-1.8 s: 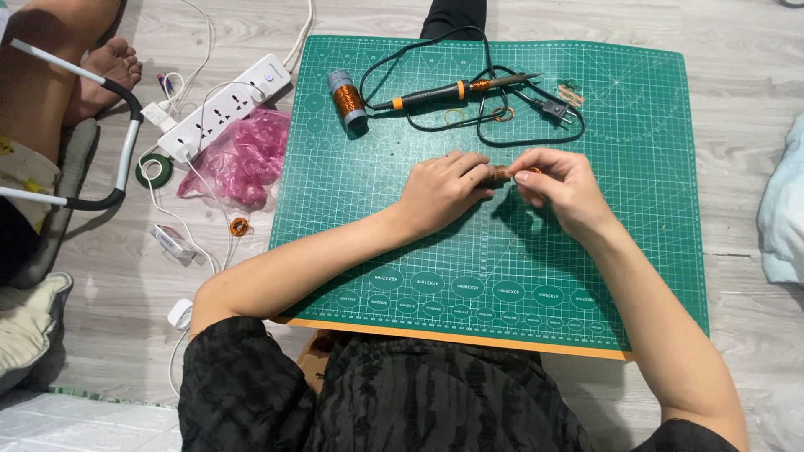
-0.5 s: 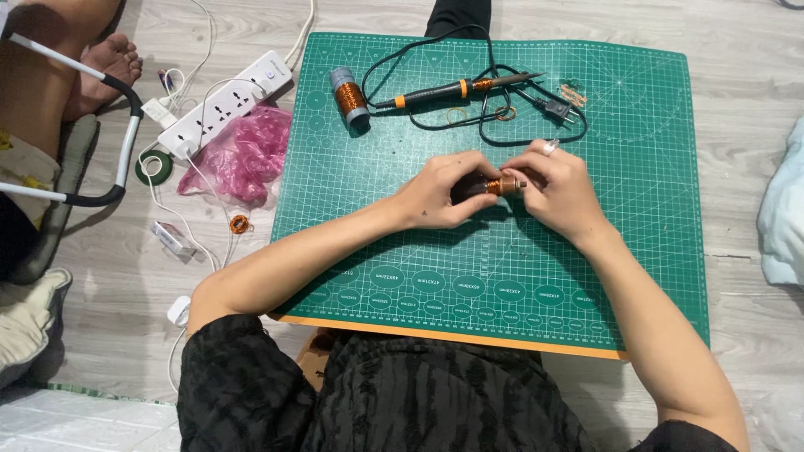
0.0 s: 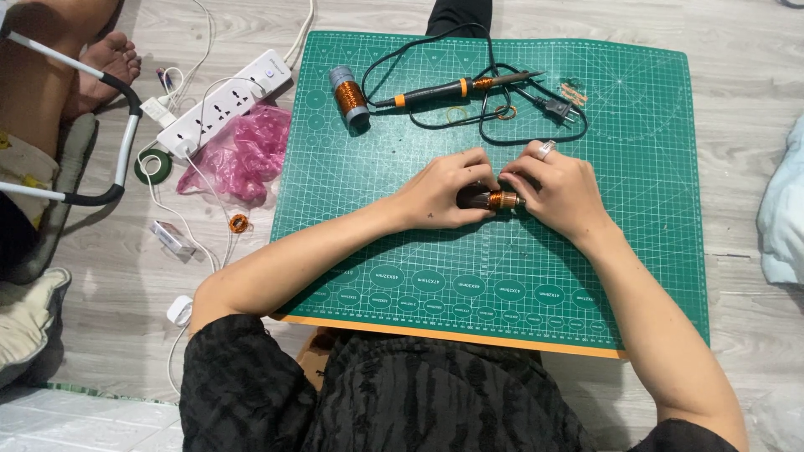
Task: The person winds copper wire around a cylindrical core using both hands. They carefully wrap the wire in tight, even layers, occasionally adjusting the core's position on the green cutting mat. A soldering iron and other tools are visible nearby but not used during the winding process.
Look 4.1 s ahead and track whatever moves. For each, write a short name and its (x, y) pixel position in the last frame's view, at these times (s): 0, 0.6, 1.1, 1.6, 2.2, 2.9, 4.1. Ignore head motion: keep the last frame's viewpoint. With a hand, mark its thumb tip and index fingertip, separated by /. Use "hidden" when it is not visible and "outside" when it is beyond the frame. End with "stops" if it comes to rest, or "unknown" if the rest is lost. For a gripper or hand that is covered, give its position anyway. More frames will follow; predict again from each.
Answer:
brown cylindrical core wound with copper wire: (492, 200) (491, 192) (486, 192) (485, 180) (476, 156) stops
left hand: (490, 213)/(490, 191) (493, 205)/(492, 181) (495, 205)/(502, 173) (490, 191)/(493, 174) (486, 164)/(483, 146) (489, 169)/(492, 147) (499, 175)/(498, 148)
right hand: (506, 173)/(509, 173) (506, 170)/(516, 172) (497, 178)/(509, 178) (493, 176)/(505, 179) (501, 177)/(492, 179) stops

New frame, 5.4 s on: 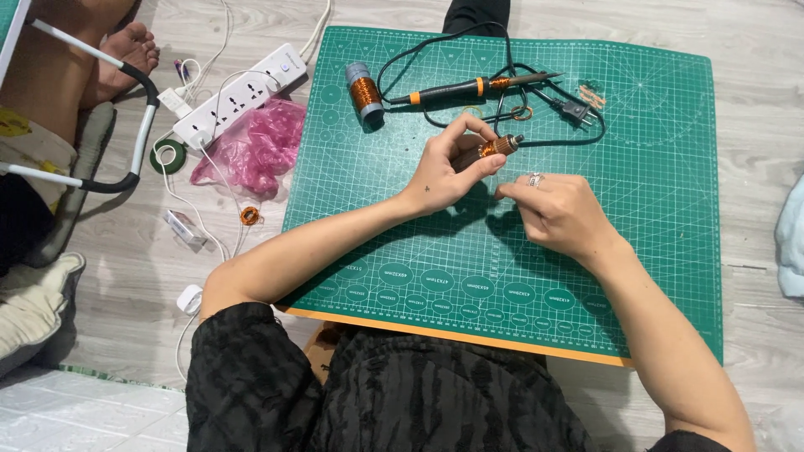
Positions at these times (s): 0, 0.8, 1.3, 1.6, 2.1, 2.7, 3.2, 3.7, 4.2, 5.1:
brown cylindrical core wound with copper wire: (487, 149) (502, 200) (505, 208) (508, 214) (511, 210) (510, 202) (507, 162) (500, 156) (492, 150) (488, 150)
small copper wire coil: hidden hidden hidden (551, 165) (564, 170) hidden hidden hidden (528, 166) (514, 176)
left hand: (502, 159)/(497, 139) (512, 216)/(512, 192) (511, 222)/(514, 203) (511, 227)/(516, 211) (514, 221)/(518, 202) (516, 221)/(519, 172) (518, 183)/(513, 152) (511, 167)/(513, 144) (508, 159)/(512, 142) (508, 162)/(509, 150)
right hand: (523, 187)/(500, 196) (523, 186)/(510, 177) (526, 177)/(522, 177) (526, 166)/(523, 165) (528, 166)/(533, 162) (531, 164)/(535, 173) (516, 171)/(515, 174) (524, 172)/(516, 172) (515, 170)/(522, 156) (505, 186)/(513, 166)

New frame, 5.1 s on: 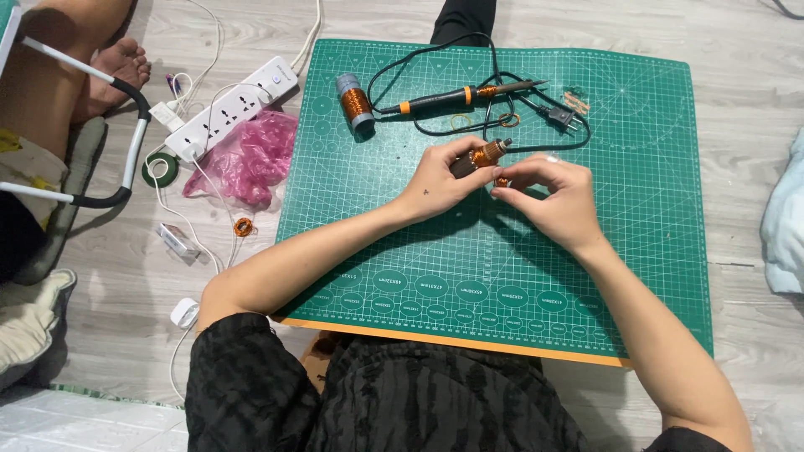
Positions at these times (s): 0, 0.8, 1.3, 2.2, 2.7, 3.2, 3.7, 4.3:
brown cylindrical core wound with copper wire: (477, 158) (475, 153) (469, 144) (477, 151) (477, 154) (477, 153) (481, 163) (482, 157)
small copper wire coil: (502, 182) (518, 181) (535, 179) (534, 186) (543, 189) hidden hidden (549, 192)
left hand: (496, 169)/(497, 157) (497, 163)/(496, 152) (491, 155)/(488, 140) (497, 162)/(497, 152) (495, 169)/(492, 151) (489, 158)/(495, 149) stops
right hand: (495, 192)/(502, 172) (505, 181)/(513, 175) (521, 173)/(508, 173) (503, 177)/(499, 175) (511, 169)/(506, 166) (508, 171)/(504, 175) (512, 174)/(513, 184) (514, 170)/(508, 171)

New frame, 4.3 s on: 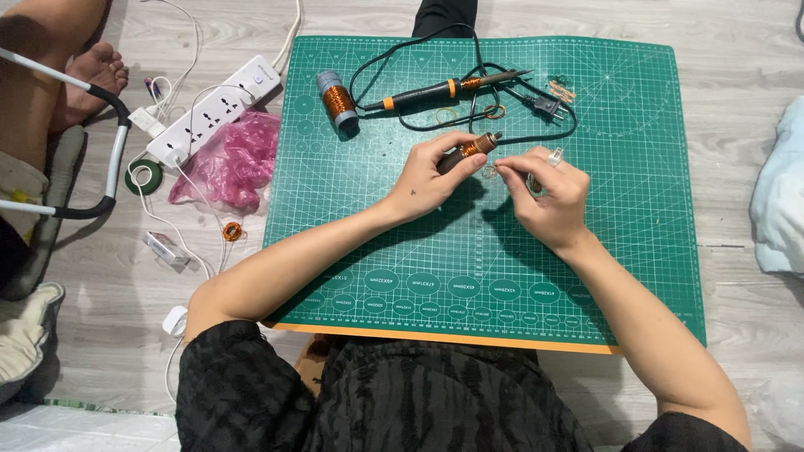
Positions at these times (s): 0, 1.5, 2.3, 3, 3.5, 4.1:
brown cylindrical core wound with copper wire: (467, 151) (460, 145) (452, 139) (469, 157) (468, 153) (466, 151)
left hand: (479, 160)/(485, 145) (477, 149)/(475, 138) (467, 142)/(467, 131) (486, 161)/(484, 145) (487, 160)/(482, 137) (485, 159)/(484, 134)
right hand: (500, 163)/(493, 164) (502, 164)/(499, 168) (518, 157)/(511, 146) (505, 164)/(497, 155) (495, 170)/(484, 160) (499, 177)/(485, 167)

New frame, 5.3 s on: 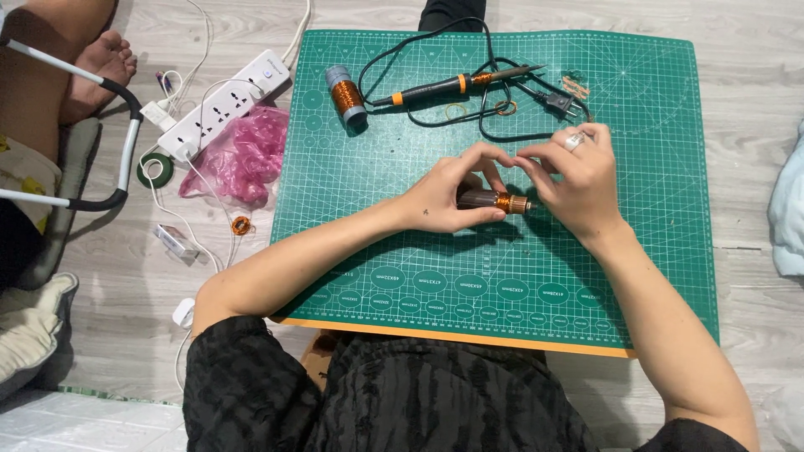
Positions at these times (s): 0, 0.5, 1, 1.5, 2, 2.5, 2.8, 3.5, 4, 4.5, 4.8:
brown cylindrical core wound with copper wire: (498, 201) (496, 202) (484, 158) (477, 149) (474, 151) (477, 150) (474, 153) (456, 129) stops
small copper wire coil: hidden hidden hidden hidden hidden hidden (531, 170) (517, 152) (508, 159) (541, 131) (568, 112)
left hand: (503, 214)/(515, 162) (506, 216)/(511, 193) (495, 165)/(489, 146) (490, 157)/(484, 132) (488, 154)/(486, 129) (479, 142)/(487, 127) (467, 131)/(492, 135) (470, 127)/(476, 125) stops
right hand: (517, 152)/(522, 154) (505, 174)/(518, 179) (502, 172)/(506, 175) (518, 174)/(504, 174) (517, 175)/(501, 177) (515, 164)/(498, 170) (512, 164)/(501, 161) (510, 159)/(514, 136) (506, 163)/(510, 151) (534, 135)/(540, 127) (570, 117)/(556, 114)

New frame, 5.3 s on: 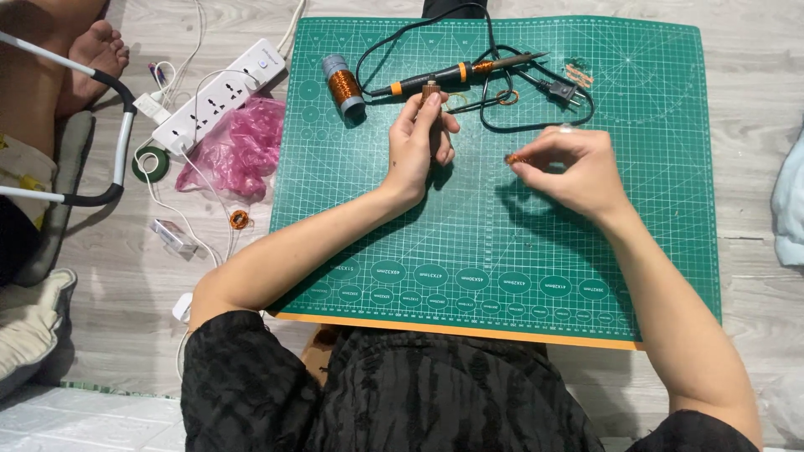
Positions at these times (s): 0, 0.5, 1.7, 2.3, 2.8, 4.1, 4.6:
brown cylindrical core wound with copper wire: (431, 107) (444, 112) (430, 104) (429, 103) (432, 106) (479, 159) (485, 177)
small copper wire coil: (513, 159) (576, 103) (534, 213) hidden hidden (611, 173) (611, 173)
left hand: (433, 97)/(445, 97) (452, 107)/(464, 104) (431, 92)/(443, 94) (431, 93)/(443, 93) (437, 99)/(448, 103) (496, 167)/(498, 144) (502, 189)/(503, 162)
right hand: (512, 168)/(515, 156) (569, 108)/(578, 103) (541, 227)/(526, 213) (532, 175)/(526, 168) (593, 93)/(617, 96) (505, 167)/(505, 151) (518, 176)/(497, 168)

